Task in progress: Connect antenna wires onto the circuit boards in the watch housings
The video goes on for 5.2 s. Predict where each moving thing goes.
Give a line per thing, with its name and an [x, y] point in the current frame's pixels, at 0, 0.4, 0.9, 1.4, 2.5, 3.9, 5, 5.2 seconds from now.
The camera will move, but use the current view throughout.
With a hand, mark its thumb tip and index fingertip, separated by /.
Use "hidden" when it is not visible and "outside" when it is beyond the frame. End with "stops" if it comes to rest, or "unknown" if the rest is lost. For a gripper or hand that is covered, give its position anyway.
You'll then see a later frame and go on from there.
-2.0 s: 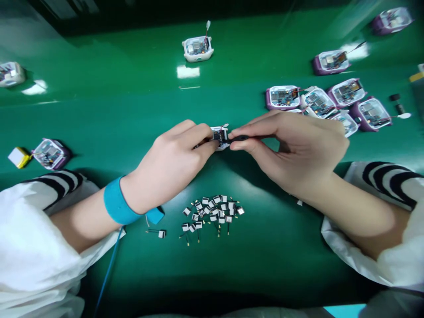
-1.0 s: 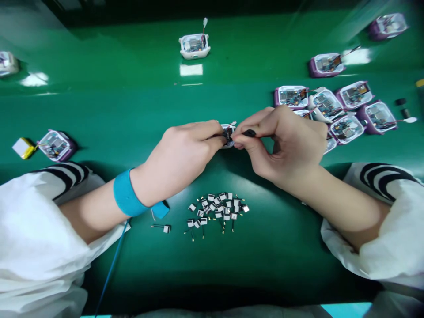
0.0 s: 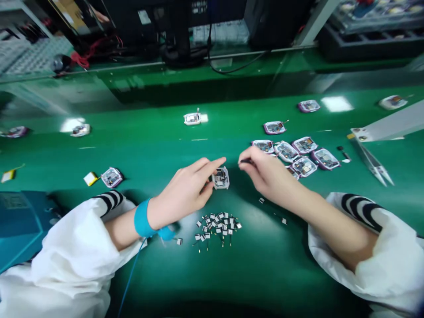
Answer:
white watch housing: [221, 178] [221, 179] [221, 178] [220, 178] [225, 181] [133, 121] [136, 129] [136, 129]
white watch housing: [192, 118] [192, 118] [192, 118] [192, 118] [192, 118] [159, 123] [205, 170] [205, 170]
small square antenna with wire: [179, 241] [179, 241] [179, 241] [179, 241] [179, 241] [179, 241] [186, 197] [186, 195]
left hand: [211, 181]/[226, 157] [221, 189]/[236, 157] [225, 187]/[229, 156] [224, 187]/[227, 159] [232, 195]/[226, 162] [141, 121]/[126, 106] [182, 203]/[189, 200] [178, 201]/[189, 196]
right hand: [242, 163]/[241, 166] [229, 181]/[227, 181] [233, 178]/[225, 174] [231, 179]/[228, 180] [224, 170]/[225, 171] [166, 127]/[161, 107] [209, 179]/[204, 159] [210, 179]/[205, 160]

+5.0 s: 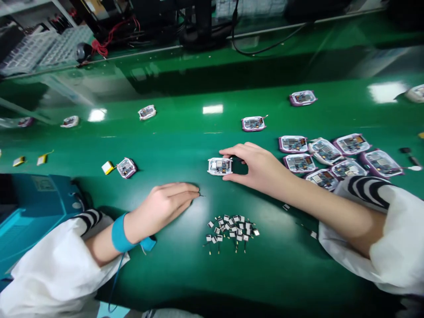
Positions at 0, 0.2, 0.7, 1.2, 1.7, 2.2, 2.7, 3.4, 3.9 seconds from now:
white watch housing: [219, 166] [220, 165] [225, 165] stops
left hand: [194, 201]/[201, 198] [189, 198]/[201, 194] [223, 172]/[224, 173] [222, 173]/[225, 173] stops

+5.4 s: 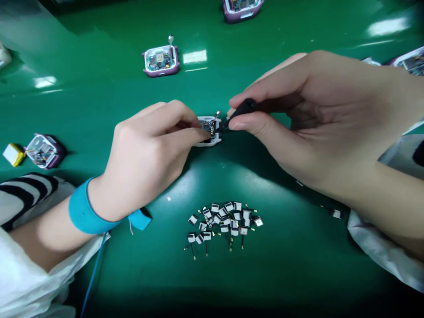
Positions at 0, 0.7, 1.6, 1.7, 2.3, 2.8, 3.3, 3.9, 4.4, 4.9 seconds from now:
black pressing tool: [241, 110] [243, 110] [244, 108] [245, 107] [245, 108] [244, 108] [231, 123] [243, 110] stops
right hand: [228, 109]/[224, 122] [229, 112]/[220, 117] [233, 116]/[228, 120] [235, 114]/[229, 117] [231, 118]/[227, 118] [231, 120]/[226, 121] [215, 122]/[234, 143] [222, 119]/[241, 141] [223, 119]/[245, 142] [227, 119]/[241, 134]

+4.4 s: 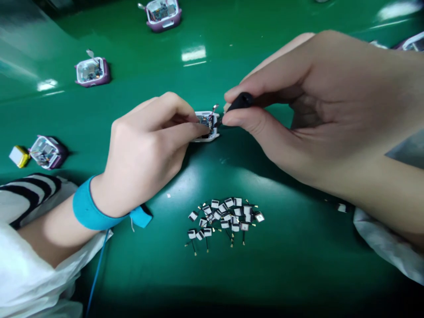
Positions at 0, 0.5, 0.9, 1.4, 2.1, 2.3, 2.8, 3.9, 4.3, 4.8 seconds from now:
white watch housing: [205, 126] [206, 126] [206, 125] [205, 124] [202, 125] [200, 126] [194, 129] [190, 131] [186, 127] [176, 128]
black pressing tool: [238, 103] [238, 103] [236, 106] [225, 118] [219, 116] [215, 119] hidden hidden hidden hidden
left hand: [198, 131]/[209, 131] [198, 129]/[210, 129] [199, 129]/[209, 130] [198, 127]/[206, 132] [192, 130]/[203, 134] [191, 128]/[203, 136] [192, 147]/[209, 129] [189, 157]/[181, 62] [191, 155]/[171, 57] unknown
right hand: [219, 113]/[242, 136] [222, 113]/[238, 129] [220, 115]/[242, 139] [194, 123]/[228, 144] [215, 112]/[215, 127] [215, 113]/[212, 129] unknown

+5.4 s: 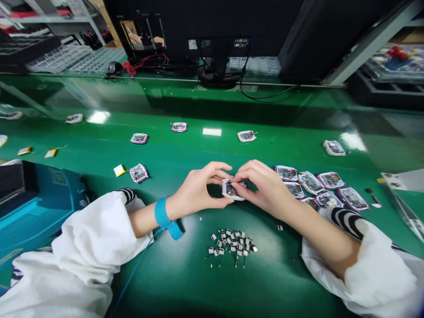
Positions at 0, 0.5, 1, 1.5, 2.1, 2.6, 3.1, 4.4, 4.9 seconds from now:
white watch housing: [233, 189] [233, 191] [215, 188] [156, 180] [117, 140] [104, 126] stops
purple watch housing: [139, 139] [139, 139] [139, 139] [139, 139] [139, 139] [128, 127] [231, 192] [224, 187] [220, 188]
purple watch housing: [180, 127] [180, 127] [180, 127] [180, 127] [162, 127] [226, 164] [248, 182] stops
white watch housing: [246, 136] [246, 136] [246, 136] [246, 136] [246, 136] [246, 136] [246, 136] [246, 136] [210, 133]
left hand: [233, 202]/[234, 171] [235, 204]/[235, 174] [215, 203]/[212, 163] [163, 195]/[152, 154] unknown
right hand: [234, 184]/[235, 184] [237, 189]/[232, 186] [211, 179]/[220, 178] [159, 172]/[168, 176] [159, 132]/[161, 126] [222, 172]/[220, 157] [257, 253]/[256, 238] [226, 197]/[222, 181] [210, 137]/[207, 129]

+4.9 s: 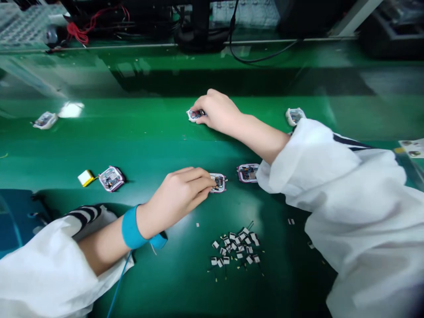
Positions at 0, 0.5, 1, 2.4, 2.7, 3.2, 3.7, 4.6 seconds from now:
purple watch housing: [216, 183] [221, 182] [220, 181] [217, 178] [218, 178] [218, 182] [221, 180] [226, 180]
white watch housing: [196, 115] [258, 152] stops
black pressing tool: hidden hidden hidden hidden hidden [258, 175] [235, 189] [230, 187]
left hand: [213, 187]/[216, 187] [216, 190]/[218, 189] [215, 192]/[217, 192] [217, 193]/[217, 190] [218, 193]/[218, 190] [218, 193]/[221, 189] [215, 192]/[216, 191] [212, 191]/[206, 198]
right hand: [197, 121]/[193, 110] [251, 163]/[249, 149] [222, 193]/[220, 169] [224, 192]/[222, 174] [222, 193]/[221, 174] [254, 178]/[244, 180] [232, 191]/[233, 191] [227, 188]/[234, 197]

